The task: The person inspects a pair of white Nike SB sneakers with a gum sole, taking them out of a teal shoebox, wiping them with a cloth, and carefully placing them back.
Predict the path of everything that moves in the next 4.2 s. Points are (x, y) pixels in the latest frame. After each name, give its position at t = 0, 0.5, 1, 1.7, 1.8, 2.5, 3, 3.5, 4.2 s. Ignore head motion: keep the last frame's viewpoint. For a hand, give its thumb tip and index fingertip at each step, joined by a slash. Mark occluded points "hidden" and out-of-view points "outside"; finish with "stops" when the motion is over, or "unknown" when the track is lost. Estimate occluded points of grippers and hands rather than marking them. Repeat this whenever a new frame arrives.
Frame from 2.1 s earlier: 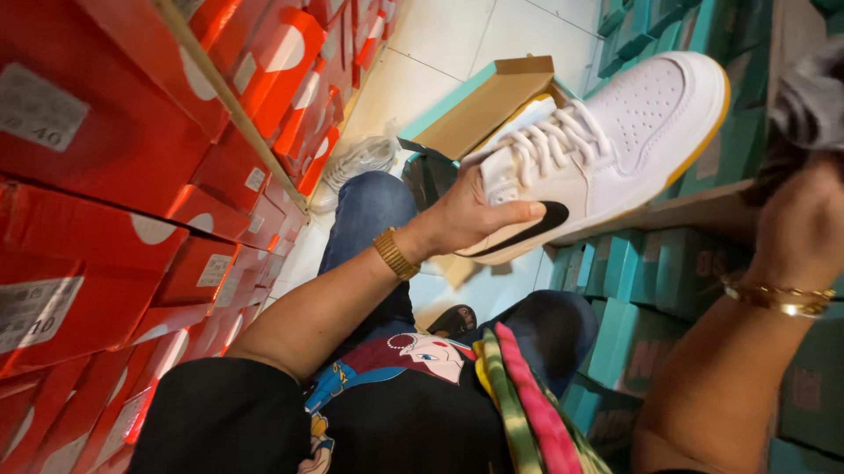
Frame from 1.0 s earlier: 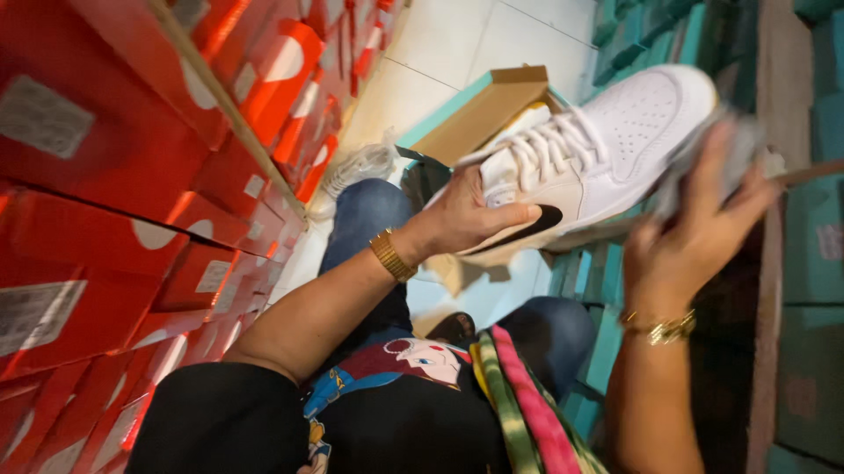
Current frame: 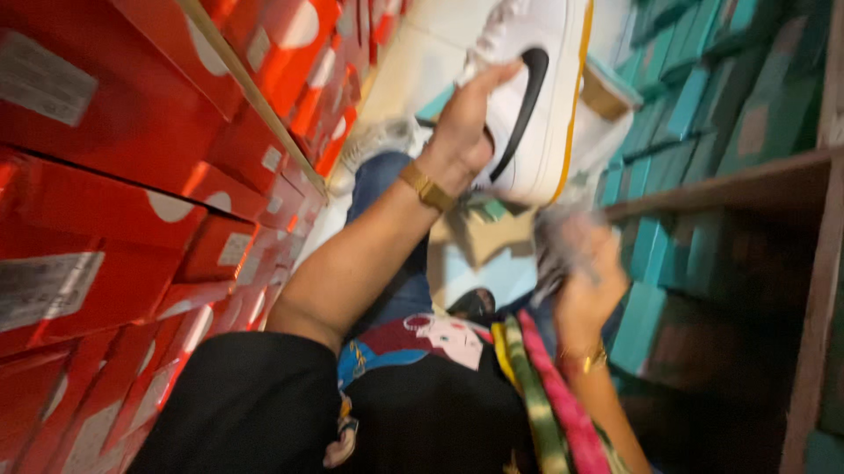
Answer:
white Nike sneaker with gum sole: (534, 92) (531, 124) (532, 141) (534, 146) (540, 141) (546, 113) (414, 139) (407, 152) (406, 176)
grey cloth: (567, 244) (603, 178) (626, 175) (626, 123) (617, 108) (601, 149) (471, 171) (464, 185) (534, 228)
left hand: (526, 77)/(533, 73) (562, 227)/(562, 188) (578, 203)/(567, 189) (583, 224)/(569, 216) (585, 224)/(559, 219) (549, 114)/(555, 97) (421, 109)/(428, 91) (388, 118)/(397, 102) (307, 128)/(335, 125)
right hand: (571, 265)/(566, 229) (617, 171)/(615, 166) (605, 211)/(615, 175) (625, 131)/(631, 123) (610, 121)/(614, 126) (581, 183)/(605, 137) (488, 199)/(469, 159) (466, 208)/(468, 164) (539, 242)/(538, 210)

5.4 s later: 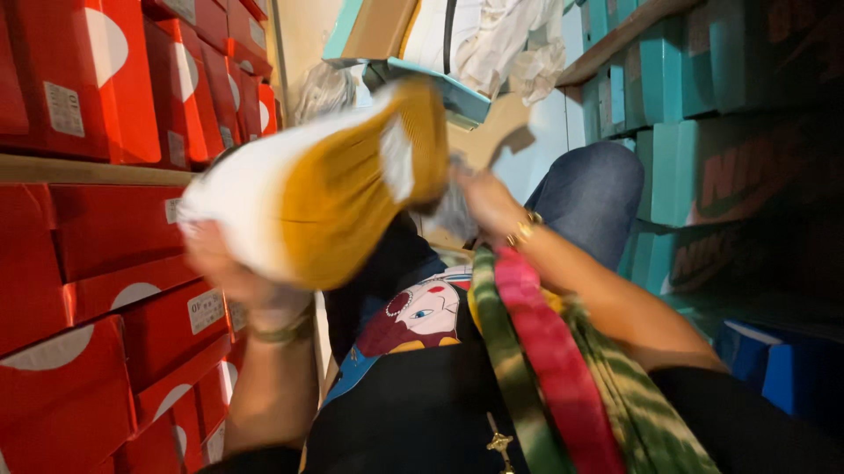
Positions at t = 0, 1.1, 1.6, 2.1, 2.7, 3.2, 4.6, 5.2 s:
white Nike sneaker with gum sole: (316, 191) outside (712, 116) stops
white Nike sneaker with gum sole: (446, 33) (446, 33) (446, 33) outside (332, 170) (315, 186) (359, 173) (348, 165)
grey cloth: (455, 204) (715, 243) (700, 188) (631, 149) (540, 85) (418, 57) (472, 51) (478, 34)
left hand: (218, 236)/(223, 217) (809, 62)/outside (451, 54)/(415, 29) (489, 18)/(420, 1) (346, 217)/(269, 152) (338, 250)/(220, 207) (339, 266)/(271, 188) (393, 176)/(342, 118)
right hand: (453, 170)/(450, 188) (748, 238)/(723, 218) (732, 190)/(705, 171) (631, 162)/(638, 131) (523, 105)/(545, 70) (434, 74)/(434, 75) (458, 64)/(452, 47) (474, 78)/(462, 67)

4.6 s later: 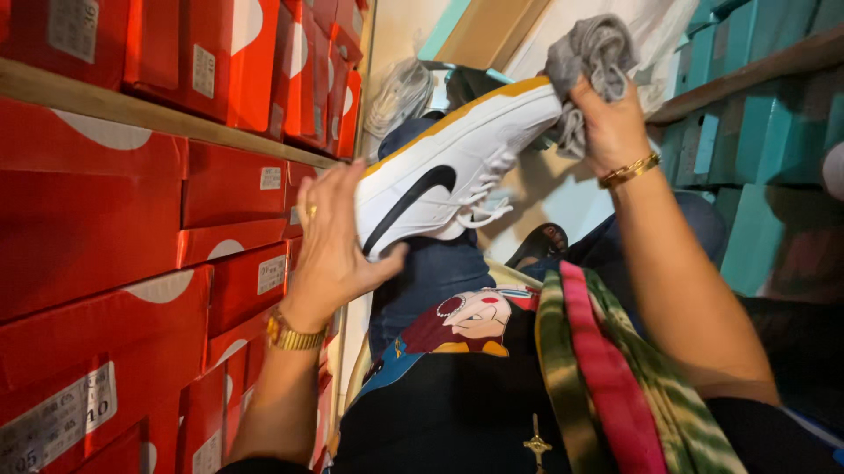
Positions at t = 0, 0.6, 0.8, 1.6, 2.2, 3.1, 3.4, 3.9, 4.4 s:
white Nike sneaker with gum sole: (451, 171) (470, 178) (458, 211) (365, 261) (375, 253) (411, 221) (415, 225) (576, 198) (642, 41)
grey cloth: (589, 72) (607, 55) (599, 123) (512, 105) (444, 212) (500, 119) (533, 149) (686, 209) (819, 261)
teal Nike SB shoebox: (508, 46) (508, 46) (508, 46) (508, 46) (508, 46) (508, 46) (508, 46) (508, 46) (551, 13)
left hand: (410, 255)/(368, 168) (501, 183)/(467, 118) (546, 193)/(515, 85) (336, 307)/(305, 251) (335, 323)/(313, 279) (342, 295)/(330, 241) (335, 296)/(327, 240) (451, 191)/(493, 112) outside
right hand: (568, 83)/(564, 65) (591, 101)/(577, 87) (545, 167)/(545, 157) (493, 149)/(507, 133) (446, 215)/(431, 195) (489, 143)/(476, 143) (518, 176)/(531, 152) (762, 231)/(789, 204) (712, 137)/(668, 103)

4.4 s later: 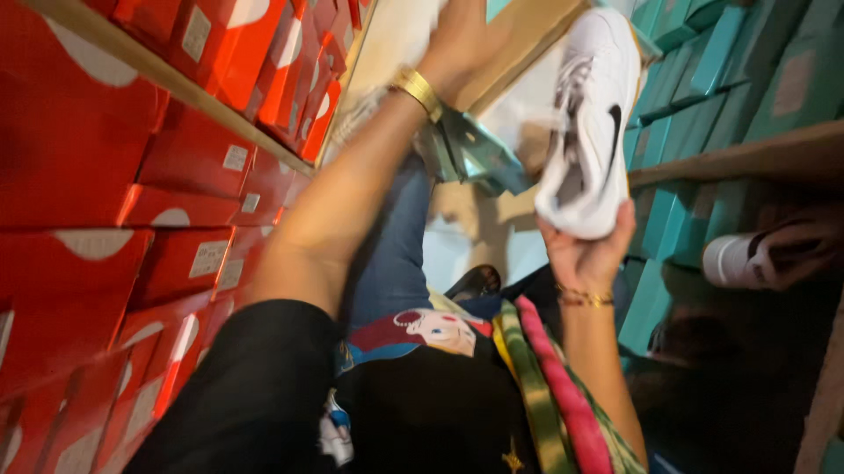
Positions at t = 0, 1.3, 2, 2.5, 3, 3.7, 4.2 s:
white Nike sneaker with gum sole: (768, 257) (777, 241) (742, 167) (582, 100) (597, 104) (631, 4) (597, 79)
white Nike sneaker with gum sole: (589, 125) (538, 88) (544, 74) (539, 73) (529, 74) stops
left hand: (520, 14)/outside (511, 127)/(483, 127) (507, 124)/(490, 120) (498, 125)/(495, 125) (486, 122)/(489, 124) (486, 130)/(488, 128) (492, 132)/(493, 125)
right hand: (628, 213)/(599, 180) (705, 235)/(798, 246) outside (564, 155)/(573, 170) (628, 143)/(626, 157) (583, 2)/outside (605, 16)/outside

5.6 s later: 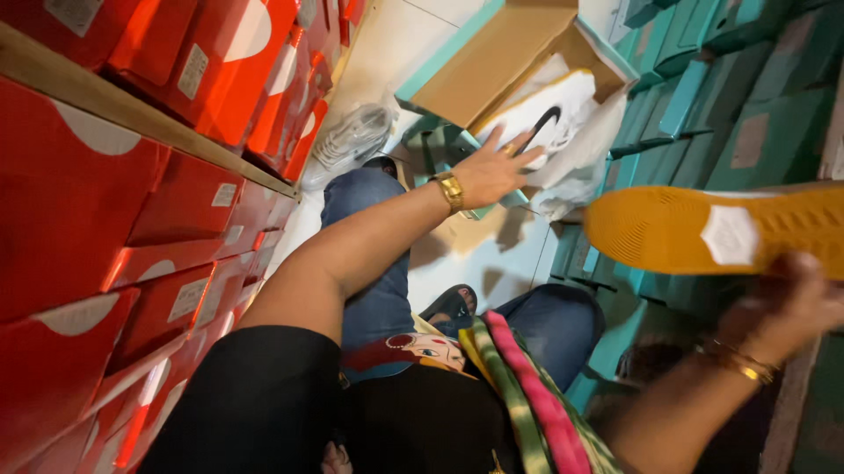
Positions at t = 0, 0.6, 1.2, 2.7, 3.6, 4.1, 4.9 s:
white Nike sneaker with gum sole: (725, 230) (594, 133) (683, 182) (529, 143) (613, 186) stops
white Nike sneaker with gum sole: (543, 121) (543, 90) (534, 138) (518, 137) stops
teal Nike SB shoebox: (527, 95) (523, 88) (522, 117) (523, 119) (518, 147) (526, 151) (524, 143)
white tissue paper: (580, 158) (580, 158) (580, 158) (580, 158) (562, 203) (628, 127) (532, 167)
left hand: (512, 190)/(527, 190) (516, 137)/(507, 123) (504, 180)/(490, 124) (503, 149)/(490, 111) (486, 171)/(457, 173) (448, 229)/(443, 231) (463, 187)/(434, 163)
right hand: (804, 263)/(807, 293) (574, 208)/(579, 161) (769, 207)/(749, 169) (564, 146)/(586, 115) (592, 200)/(536, 216) (636, 138)/(642, 111) (476, 204)/(488, 205)

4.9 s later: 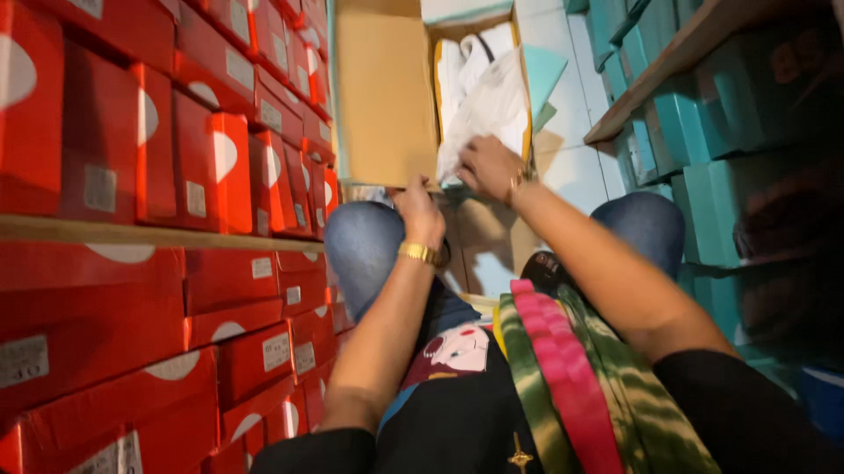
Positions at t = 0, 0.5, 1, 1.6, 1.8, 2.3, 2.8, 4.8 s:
teal Nike SB shoebox: (455, 99) (488, 75) (492, 91) (688, 163) (725, 186) (837, 301) (821, 276) hidden
left hand: (429, 166)/(402, 162) (547, 189)/(531, 131) (479, 143)/(459, 120) (577, 218)/(507, 182) (670, 235)/(587, 181) (757, 268)/(719, 213) (747, 309)/(746, 257) (511, 139)/(490, 131)
right hand: (451, 173)/(464, 167) (501, 186)/(501, 172) (527, 136)/(536, 135) (676, 246)/(662, 243) (709, 267)/(690, 257) outside/(804, 347) (820, 330)/(762, 329) (733, 247)/(766, 255)

